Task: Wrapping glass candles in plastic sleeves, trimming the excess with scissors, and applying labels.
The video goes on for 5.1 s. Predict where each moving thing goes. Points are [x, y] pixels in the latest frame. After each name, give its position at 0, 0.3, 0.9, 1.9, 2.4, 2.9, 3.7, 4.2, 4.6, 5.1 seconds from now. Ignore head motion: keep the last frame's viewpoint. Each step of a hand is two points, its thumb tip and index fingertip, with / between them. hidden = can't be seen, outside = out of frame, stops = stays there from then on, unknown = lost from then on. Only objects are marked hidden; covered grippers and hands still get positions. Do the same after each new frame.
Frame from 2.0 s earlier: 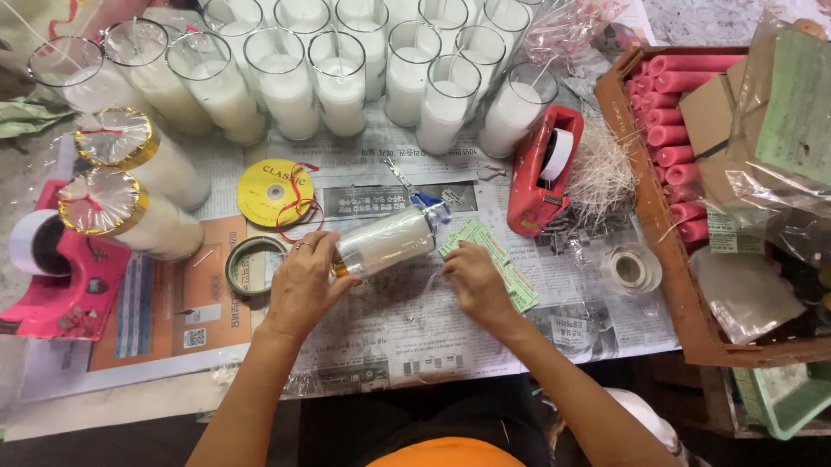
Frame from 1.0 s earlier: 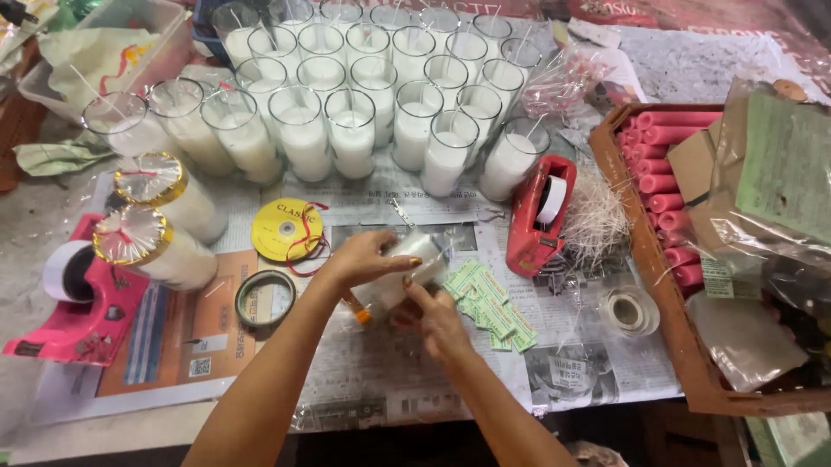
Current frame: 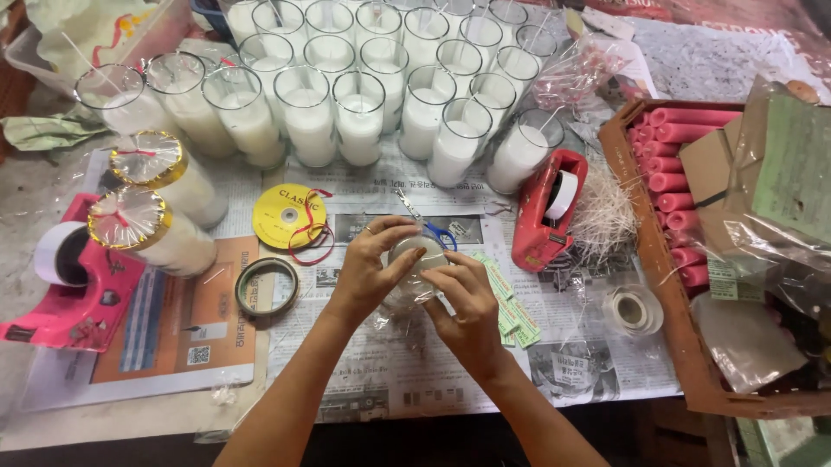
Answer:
left hand: [422, 250]/[421, 232] [422, 253]/[423, 249] [424, 272]/[420, 258] [421, 264]/[418, 260] [422, 262]/[415, 261] [419, 259]/[416, 258] [409, 264]/[408, 265] stops
right hand: [419, 289]/[423, 273] [414, 278]/[417, 272] [527, 230]/[522, 223] [545, 253]/[546, 261] [485, 278]/[482, 267] [422, 272]/[429, 261] [448, 218]/[441, 219] [558, 232]/[558, 232] [551, 260]/[550, 262] [529, 258]/[526, 255]

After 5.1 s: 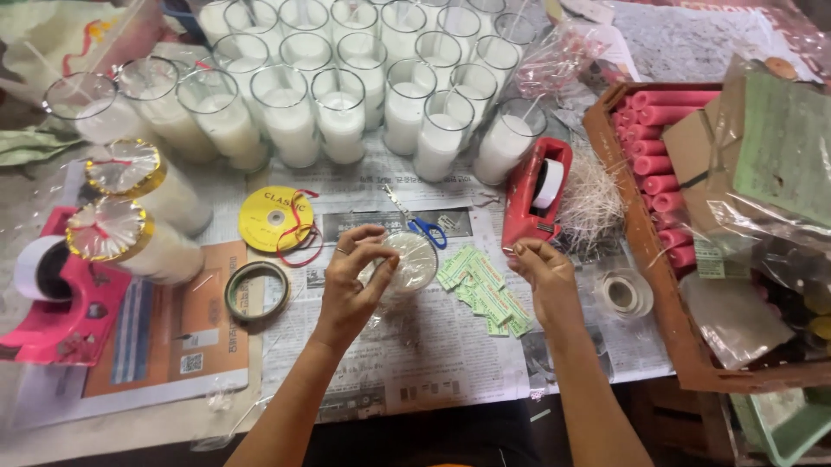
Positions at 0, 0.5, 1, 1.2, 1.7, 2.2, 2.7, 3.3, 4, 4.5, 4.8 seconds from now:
gold-rimmed glass candle in clear plastic sleeve: [405, 269] [394, 269] [399, 273] [396, 277] [404, 296] [387, 264] [380, 282] [378, 254] stops
short white tying string: hidden hidden hidden hidden hidden hidden hidden hidden hidden [602, 246] [616, 221]
left hand: [395, 258]/[396, 257] [413, 302]/[374, 237] [410, 303]/[376, 255] [390, 324]/[389, 311] [421, 296]/[395, 260] [415, 301]/[382, 240] [397, 222]/[392, 226] [355, 212]/[328, 161] [310, 279]/[300, 266] [355, 295]/[351, 281] [401, 311]/[405, 295]
right hand: [517, 247]/[514, 243] [405, 274]/[408, 260] [387, 239]/[385, 235] [383, 237]/[384, 244] [444, 265]/[439, 243] [437, 217]/[435, 216] [354, 259]/[374, 228] [439, 222]/[438, 178] [588, 271]/[584, 273] [605, 253]/[600, 246] [634, 215]/[624, 217]

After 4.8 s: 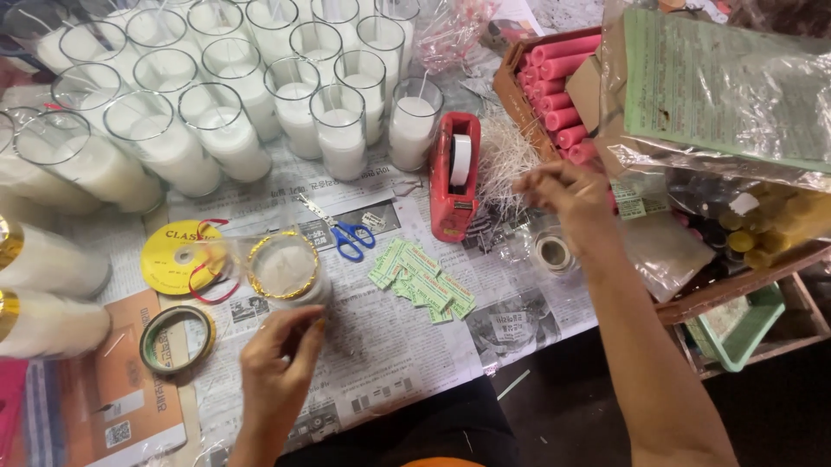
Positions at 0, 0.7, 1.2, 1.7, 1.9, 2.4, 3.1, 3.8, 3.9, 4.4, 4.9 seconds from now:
short white tying string: [519, 189] [343, 287] [345, 247] hidden hidden hidden hidden [279, 185] [286, 187] [300, 177] [299, 228]
left hand: [321, 330]/[323, 312] [351, 256]/[355, 259] [229, 295]/[221, 279] [197, 270]/[180, 229] [282, 311]/[236, 232] [298, 261]/[294, 248] [282, 253]/[282, 228] [302, 259]/[301, 255] [297, 259]/[295, 256] [302, 251]/[299, 261] [302, 248]/[308, 258]
right hand: [535, 180]/[525, 184] [368, 313]/[355, 304] [355, 278]/[352, 226] [329, 290]/[325, 221] [313, 292]/[312, 220] [297, 282]/[286, 241] [291, 261]/[293, 262] [290, 252]/[286, 256] [293, 250]/[290, 255] [295, 179]/[302, 218] [307, 221]/[303, 237]

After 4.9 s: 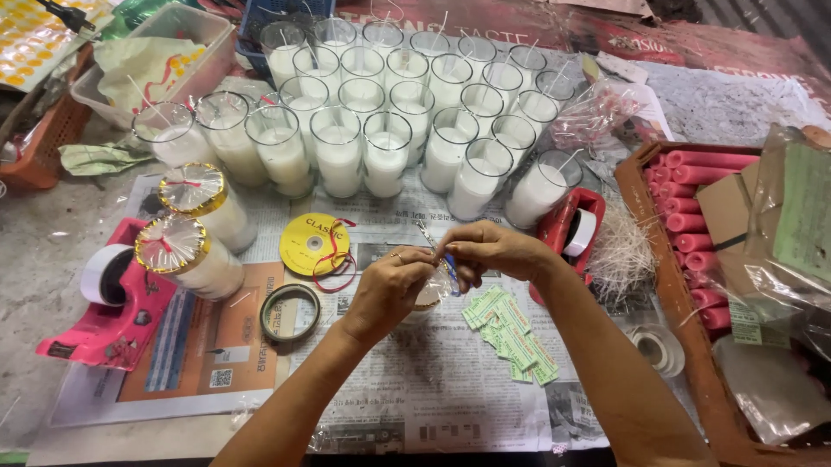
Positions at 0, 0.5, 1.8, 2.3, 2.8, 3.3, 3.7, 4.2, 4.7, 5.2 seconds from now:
gold-rimmed glass candle in clear plastic sleeve: [418, 293] [422, 295] [423, 297] [419, 294] [426, 300] [582, 332] [468, 291] [415, 274] stops
short white tying string: [436, 252] [444, 262] [420, 250] [437, 270] [442, 303] [462, 276] [489, 239] [427, 232] [429, 234] [444, 267]
left hand: [431, 270]/[433, 280] [428, 268]/[431, 277] [426, 268]/[420, 279] [417, 264]/[423, 266] [432, 263]/[431, 268] [570, 301]/[592, 320] [498, 264]/[490, 266] [422, 245]/[422, 251] stops
right hand: [448, 248]/[438, 260] [463, 287]/[450, 269] [434, 260]/[425, 258] [453, 274]/[451, 276] [447, 313]/[444, 315] [467, 290]/[452, 278] [501, 240]/[489, 232] [436, 234]/[432, 239] [445, 219]/[444, 223] [475, 266]/[467, 272]

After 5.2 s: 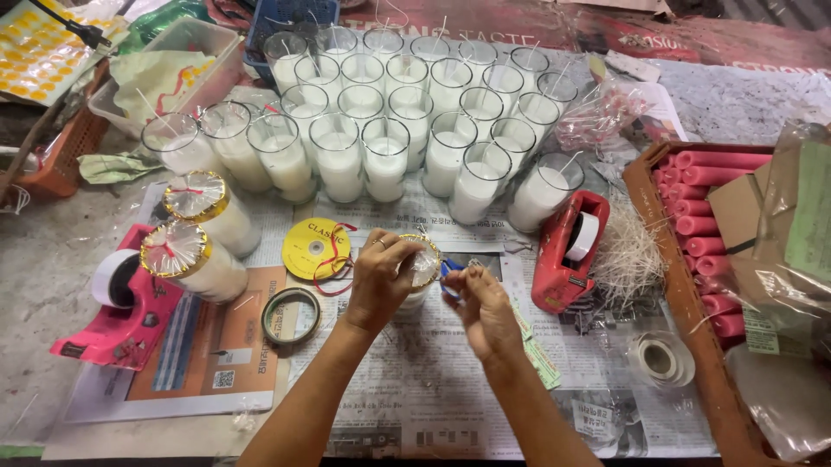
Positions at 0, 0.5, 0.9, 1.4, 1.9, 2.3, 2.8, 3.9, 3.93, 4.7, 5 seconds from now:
gold-rimmed glass candle in clear plastic sleeve: [414, 275] [543, 295] [467, 288] [403, 281] [412, 269] [400, 277] [406, 272] [399, 278] stops
short white tying string: [441, 270] [435, 265] [430, 261] [422, 255] [419, 282] [408, 282] [397, 285] [383, 245] stops
left hand: [416, 250]/[423, 253] [549, 299]/[559, 301] [628, 455]/[652, 453] [396, 270]/[415, 269] [407, 256]/[408, 253] [396, 258]/[394, 259] [406, 241]/[402, 239] [380, 249]/[386, 244] [382, 249]/[386, 245] [373, 243]/[377, 241] [373, 242]/[375, 240]
right hand: [473, 269]/[466, 275] [486, 323]/[492, 343] [544, 300]/[553, 303] [446, 243]/[437, 257] [427, 287]/[420, 295] [432, 281]/[420, 292] [394, 302]/[390, 310] [375, 234]/[378, 238] [375, 233]/[378, 238] [377, 232]/[382, 231] [377, 243]/[384, 242]

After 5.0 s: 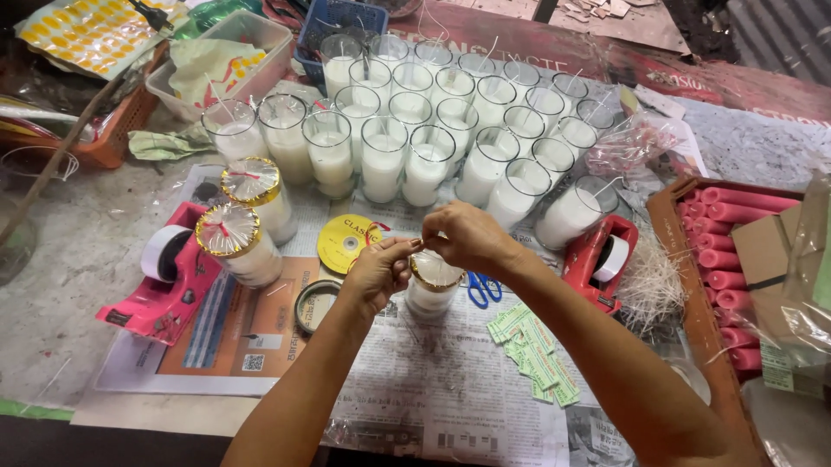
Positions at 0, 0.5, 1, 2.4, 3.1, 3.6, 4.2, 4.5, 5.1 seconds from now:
short white tying string: [423, 244] [423, 249] [440, 236] [429, 241] [427, 240] [436, 260] [443, 254] [444, 256] [453, 266]
left hand: [417, 244]/[418, 242] [394, 252]/[396, 257] [432, 241]/[443, 228] [427, 244]/[428, 245] [420, 240]/[421, 245] [420, 299]/[417, 306] [421, 244]/[424, 257] [419, 248]/[421, 261] [452, 275]/[457, 291]
right hand: [422, 244]/[429, 245] [449, 228]/[453, 230] [447, 221]/[448, 221] [430, 245]/[424, 244] [429, 231]/[437, 236] [455, 227]/[460, 235] [456, 222]/[457, 227] [461, 224]/[462, 230] [459, 201]/[450, 207]

